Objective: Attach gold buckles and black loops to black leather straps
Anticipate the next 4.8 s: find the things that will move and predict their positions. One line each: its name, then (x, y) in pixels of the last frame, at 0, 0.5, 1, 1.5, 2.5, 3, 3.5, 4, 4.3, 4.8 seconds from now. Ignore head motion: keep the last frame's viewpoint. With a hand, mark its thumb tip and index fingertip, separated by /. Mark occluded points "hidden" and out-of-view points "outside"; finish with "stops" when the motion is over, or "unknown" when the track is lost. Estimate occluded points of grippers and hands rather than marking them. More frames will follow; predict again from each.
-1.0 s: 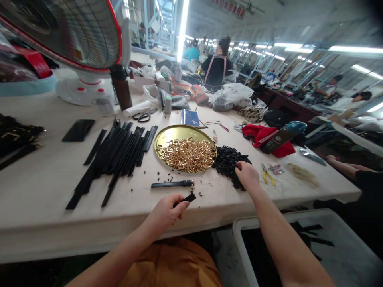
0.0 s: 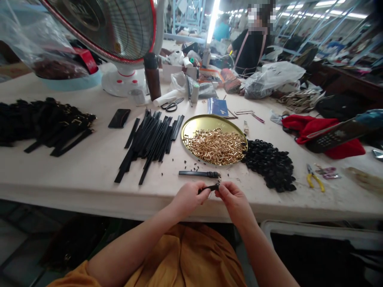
black leather strap with gold buckle: (208, 188) (211, 190) (214, 193) (209, 208) (211, 203) (210, 211) (209, 216) (210, 209) (211, 174) (195, 171)
left hand: (210, 191)/(208, 199) (214, 192)/(213, 200) (209, 197)/(210, 187) (211, 208)/(207, 203) (208, 210)/(210, 211) (211, 213)/(211, 213) (209, 221)/(206, 224) (209, 210)/(207, 219) (212, 177)/(208, 180) (163, 148)/(160, 148)
right hand: (219, 186)/(220, 187) (218, 190)/(217, 188) (224, 189)/(215, 192) (216, 207)/(212, 207) (213, 200)/(215, 199) (215, 208)/(214, 207) (214, 211)/(212, 211) (214, 207)/(209, 200) (217, 175)/(215, 174) (213, 173)/(214, 169)

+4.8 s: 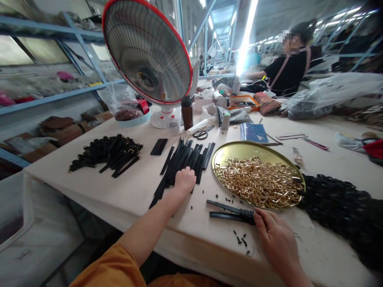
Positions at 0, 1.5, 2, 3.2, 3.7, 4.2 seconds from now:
black leather strap: hidden (219, 195) (214, 194) (234, 232) (237, 252) (243, 261)
small black loop: hidden hidden hidden (326, 196) (278, 231) (267, 247)
left hand: (194, 176)/(191, 175) (221, 200)/(216, 201) (217, 196)/(210, 199) (253, 213)/(255, 222) (259, 245)/(264, 258) (259, 254)/(254, 265)
right hand: (255, 217)/(255, 210) (230, 219)/(223, 220) (221, 213)/(219, 211) (322, 196)/(323, 201) (286, 233)/(278, 224) (272, 248)/(267, 237)

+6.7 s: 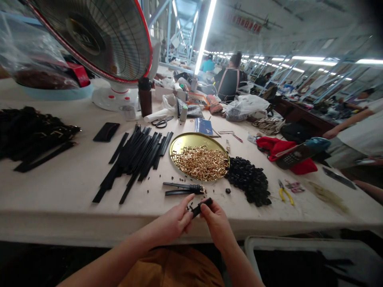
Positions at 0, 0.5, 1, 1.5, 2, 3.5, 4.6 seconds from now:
black leather strap: (193, 212) (184, 193) (183, 188) (186, 200) (185, 223) (198, 214) (195, 208)
gold buckle: hidden hidden (209, 175) (200, 193) (208, 211) (199, 213) (206, 193)
small black loop: (196, 210) (188, 189) hidden hidden hidden hidden hidden
small black loop: (228, 191) (228, 191) (228, 191) (228, 191) (228, 191) (228, 191) (217, 194)
left hand: (195, 214)/(195, 196) (187, 191)/(187, 199) (193, 185)/(192, 190) (200, 192)/(197, 197) (200, 216)/(200, 224) (201, 218)/(197, 228) (210, 197)/(205, 203)
right hand: (198, 207)/(198, 206) (206, 168)/(205, 168) (213, 170)/(212, 172) (205, 196)/(203, 188) (210, 209)/(203, 200) (204, 214)/(205, 216) (220, 193)/(217, 196)

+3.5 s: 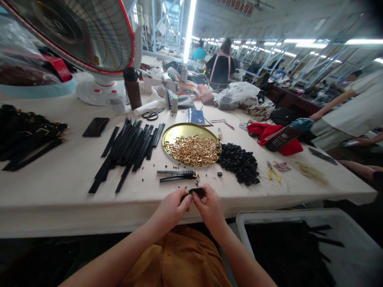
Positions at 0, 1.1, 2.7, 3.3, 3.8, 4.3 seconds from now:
black leather strap: (189, 194) (186, 189) (194, 179) hidden hidden (191, 186)
gold buckle: (189, 193) (196, 175) hidden hidden hidden hidden
small black loop: (220, 175) (206, 175) hidden hidden hidden hidden
left hand: (191, 196)/(188, 206) (199, 178)/(195, 184) unknown
right hand: (194, 193)/(195, 195) (208, 174)/(206, 177) (203, 175)/(200, 175) unknown

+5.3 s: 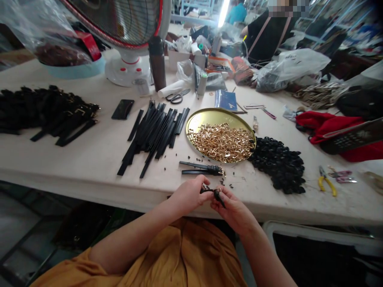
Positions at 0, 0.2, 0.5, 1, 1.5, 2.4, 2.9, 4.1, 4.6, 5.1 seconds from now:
black leather strap: (212, 192) (210, 192) (214, 197) (215, 199) (214, 199) (213, 171) (200, 179) (189, 174) stops
gold buckle: (218, 191) (225, 191) (228, 193) (229, 197) (226, 198) (223, 175) hidden (221, 178) stops
left hand: (213, 193)/(209, 185) (214, 198)/(210, 196) (219, 209)/(216, 189) (210, 204)/(213, 207) (211, 203)/(215, 201) (215, 178)/(214, 171) (168, 141)/(166, 141) (219, 186)/(222, 182) (216, 179)/(222, 175) (216, 184)/(222, 181)
right hand: (218, 194)/(217, 194) (223, 192)/(221, 196) (220, 196)/(221, 188) (221, 197)/(222, 193) (216, 197)/(218, 196) (221, 170)/(219, 169) (208, 174)/(210, 170) (246, 169)/(243, 171) (254, 165)/(256, 165) (246, 168)/(247, 167)

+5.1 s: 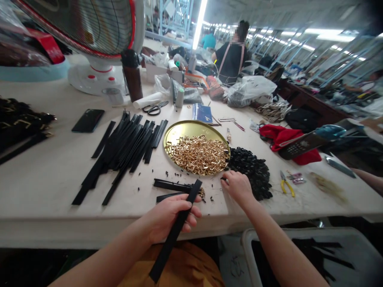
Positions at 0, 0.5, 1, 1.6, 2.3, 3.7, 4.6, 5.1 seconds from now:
black leather strap: (177, 230) (178, 216) (186, 199) (189, 197) (178, 229) (184, 188) (178, 203) (182, 193)
gold buckle: hidden hidden hidden hidden hidden (206, 167) (199, 190) (198, 192)
small black loop: hidden hidden hidden (243, 156) (214, 193) (193, 184) hidden hidden
left hand: (194, 205)/(201, 200) (191, 201)/(197, 197) (198, 189)/(202, 190) (203, 184)/(209, 184) (198, 208)/(207, 207) (191, 181)/(186, 192) (200, 190)/(196, 192) (197, 191)/(193, 196)
right hand: (224, 180)/(225, 179) (237, 160)/(238, 160) (239, 154)/(237, 151) (241, 157)/(242, 150) (218, 193)/(217, 194) (208, 168)/(206, 168) (199, 194)/(199, 188) (197, 196)/(198, 191)

